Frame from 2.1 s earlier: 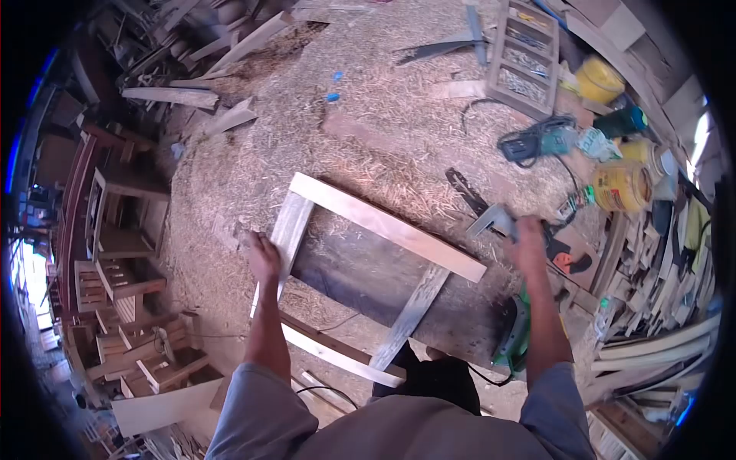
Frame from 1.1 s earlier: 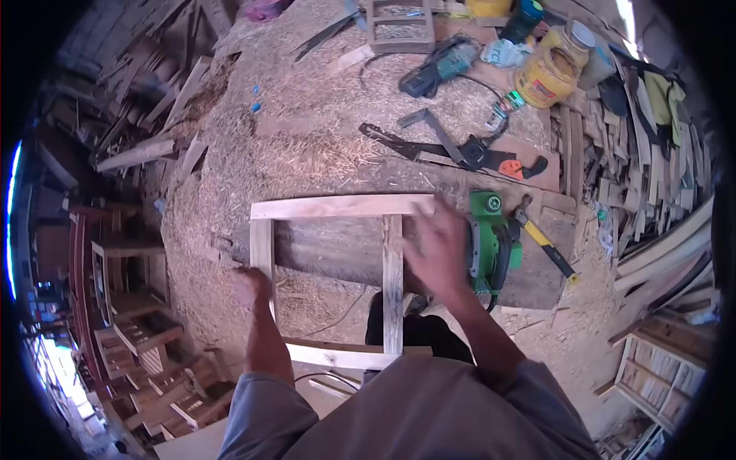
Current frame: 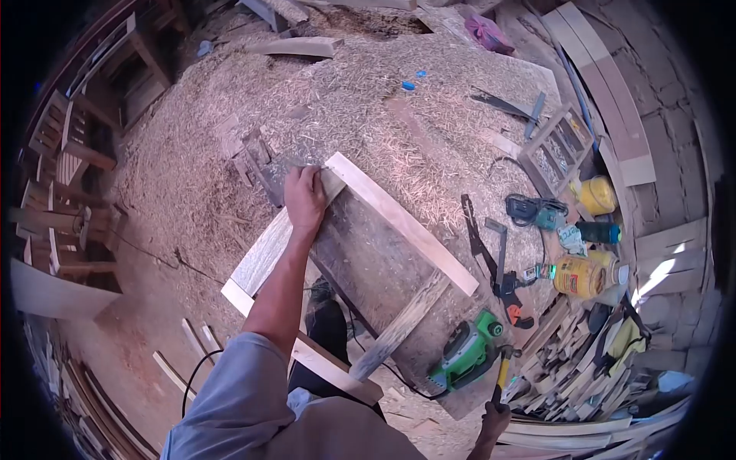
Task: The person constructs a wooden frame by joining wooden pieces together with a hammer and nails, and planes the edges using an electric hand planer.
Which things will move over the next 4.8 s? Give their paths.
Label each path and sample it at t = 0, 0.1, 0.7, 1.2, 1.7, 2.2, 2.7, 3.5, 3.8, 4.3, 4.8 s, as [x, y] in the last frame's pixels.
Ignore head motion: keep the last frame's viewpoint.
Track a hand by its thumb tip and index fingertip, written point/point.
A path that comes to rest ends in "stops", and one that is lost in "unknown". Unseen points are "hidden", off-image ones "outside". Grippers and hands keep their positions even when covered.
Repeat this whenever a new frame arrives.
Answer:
yellow-handled claw hammer: [503, 376] [510, 372] [501, 299] [383, 210] [348, 173] [455, 133] [376, 166] [390, 144] [363, 171] [459, 127] [383, 189]
right hand: [490, 405]/[495, 408] [498, 401]/[507, 403] [487, 306]/[502, 292] [390, 226]/[402, 191] [366, 193]/[374, 155] [418, 161]/[489, 116] [377, 190]/[394, 151] [383, 176]/[414, 129] [362, 196]/[375, 154] [416, 163]/[484, 121] [380, 220]/[398, 182]

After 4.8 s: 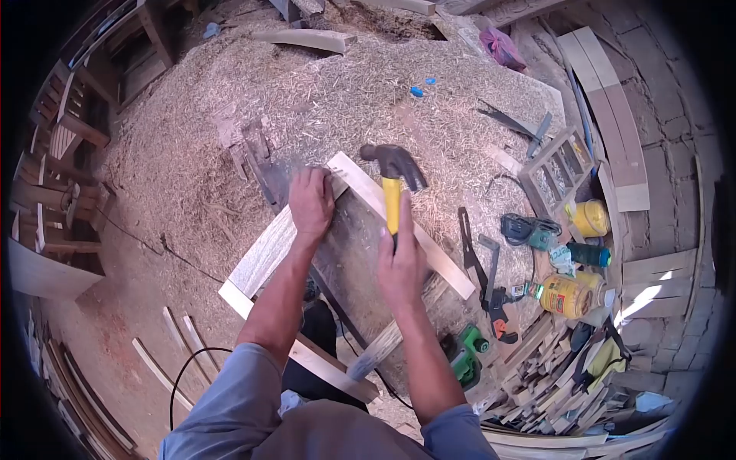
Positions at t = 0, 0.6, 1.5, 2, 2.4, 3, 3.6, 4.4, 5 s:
wooden frame: [342, 277] [340, 278] [341, 277] [342, 277] [342, 277] [359, 276] [359, 276] [332, 273] [269, 244]
yellow-handled claw hammer: [392, 201] [479, 215] [395, 185] [519, 180] [393, 214] [494, 407] [459, 408] stops
left hand: [328, 178]/[326, 175] [331, 181]/[330, 178] [325, 174]/[323, 172] [333, 179]/[331, 177] [331, 176]/[329, 172] [466, 242]/[467, 241] [486, 233]/[477, 191] [269, 321]/[269, 324] [194, 282]/[192, 270]
right hand: [384, 231]/[407, 195] [412, 218]/[464, 184] [378, 209]/[412, 175] [463, 209]/[532, 176] [386, 243]/[403, 218] [471, 422]/[486, 416] [448, 418]/[459, 415] [448, 287]/[461, 278] [434, 325]/[452, 306]

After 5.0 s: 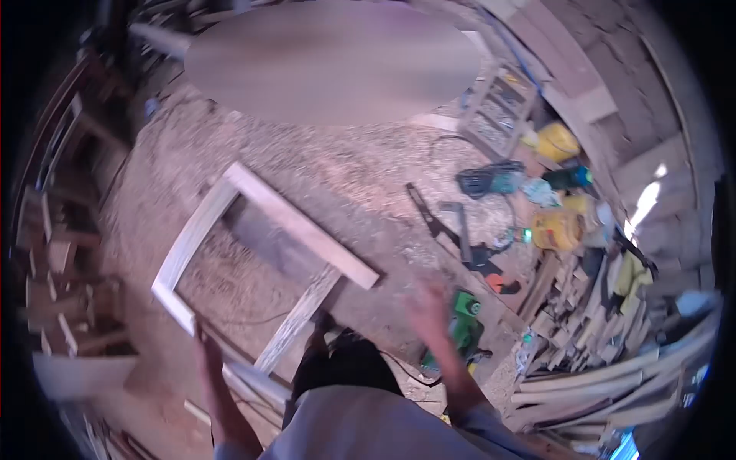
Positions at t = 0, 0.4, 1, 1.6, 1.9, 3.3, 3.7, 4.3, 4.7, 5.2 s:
wooden frame: [255, 276] [260, 289] [253, 300] [253, 305] [250, 299] stops
green electric hand planer: [458, 330] [458, 330] [441, 341] [381, 335] [376, 331] [257, 236] [247, 222] [381, 329] [350, 310] [306, 275]
left hand: [205, 327]/[201, 319] [222, 341]/[202, 338] [208, 341]/[194, 339] stops
right hand: [404, 301]/[417, 278] [481, 328]/[473, 328] [463, 330]/[453, 332] [386, 358]/[397, 347] [377, 354]/[389, 345] [230, 230]/[252, 225] [220, 215]/[244, 212] [385, 351]/[396, 348] [348, 328]/[363, 322] [295, 286]/[310, 281]

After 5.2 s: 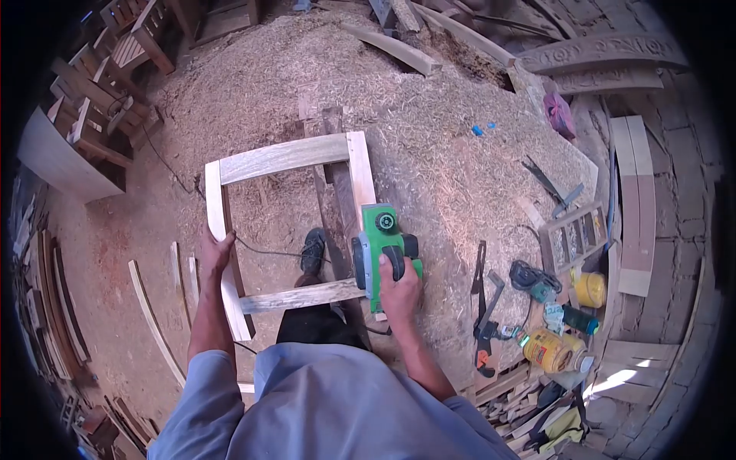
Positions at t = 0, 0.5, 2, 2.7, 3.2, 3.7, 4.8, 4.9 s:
wooden frame: [293, 228] [294, 229] [294, 227] [292, 226] [291, 224] [294, 233] [392, 268] [400, 266]
green electric hand planer: [386, 254] [381, 213] [374, 206] [392, 296] [387, 221] [383, 208] [435, 424] [435, 425]
left hand: [231, 232]/[216, 219] [232, 232]/[214, 216] [232, 231]/[214, 214] [234, 233]/[217, 217] [235, 232]/[215, 215] [235, 233]/[218, 220] [348, 311]/[355, 321] [359, 308]/[363, 322]
right hand: [382, 258]/[390, 262] [376, 203]/[386, 211] [370, 193]/[383, 200] [386, 308]/[398, 305] [374, 221]/[389, 228] [370, 189]/[382, 198] [446, 422]/[438, 427] [444, 421]/[436, 426]

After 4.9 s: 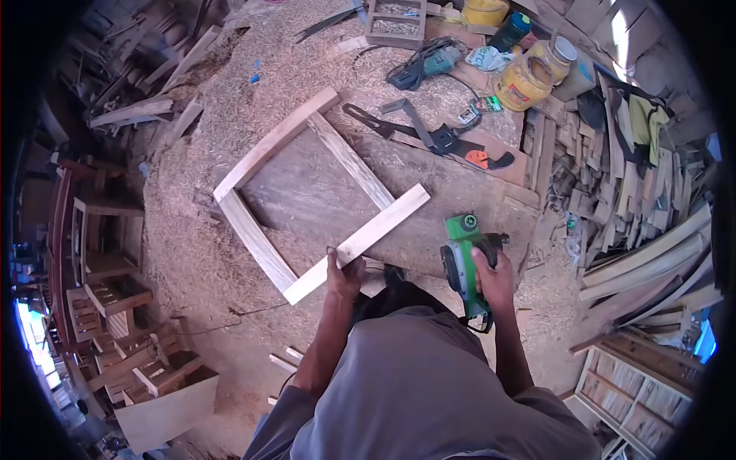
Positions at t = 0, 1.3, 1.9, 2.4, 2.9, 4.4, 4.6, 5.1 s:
wooden frame: [313, 198] [304, 191] [282, 231] [261, 275] [270, 277] [262, 276] stops
green electric hand planer: [471, 263] [429, 261] [439, 266] [461, 272] [446, 259] [277, 218] [255, 211] [220, 203]
left hand: [330, 251]/[349, 254] [274, 262]/[273, 240] [299, 318]/[282, 300] [331, 301]/[311, 313] [332, 263]/[322, 282] [327, 261]/[324, 282] stops
right hand: [473, 251]/[479, 262] [438, 240]/[440, 251] [441, 239]/[441, 252] [449, 258]/[461, 260] [440, 257]/[451, 252] [268, 229]/[286, 217] [244, 221]/[261, 210] [204, 207]/[220, 196]

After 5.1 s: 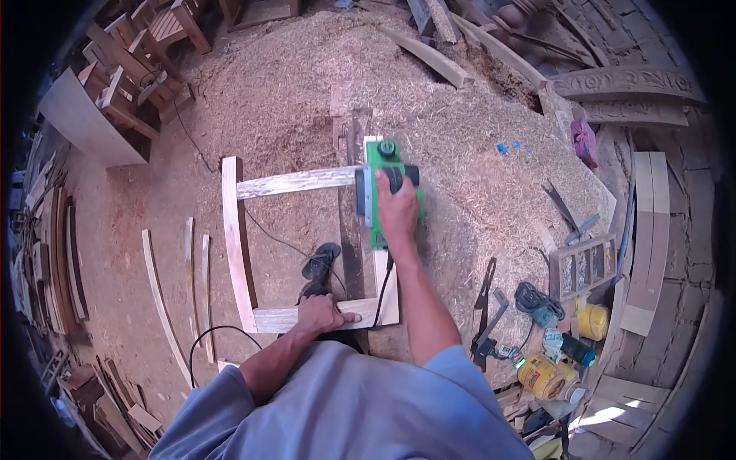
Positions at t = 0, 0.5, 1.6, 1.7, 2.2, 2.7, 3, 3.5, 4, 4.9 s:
green electric hand planer: [389, 191] [386, 171] [397, 310] [397, 299] [391, 223] [388, 153] [399, 239] [404, 345] [402, 294] [389, 149]
right hand: [379, 172]/[393, 183] [381, 144]/[389, 160] [386, 317]/[398, 321] [386, 305]/[397, 309] [378, 210]/[391, 218] [378, 122]/[389, 140] [388, 219]/[406, 222] [394, 357]/[406, 359] [388, 300]/[399, 305] [377, 118]/[390, 133]

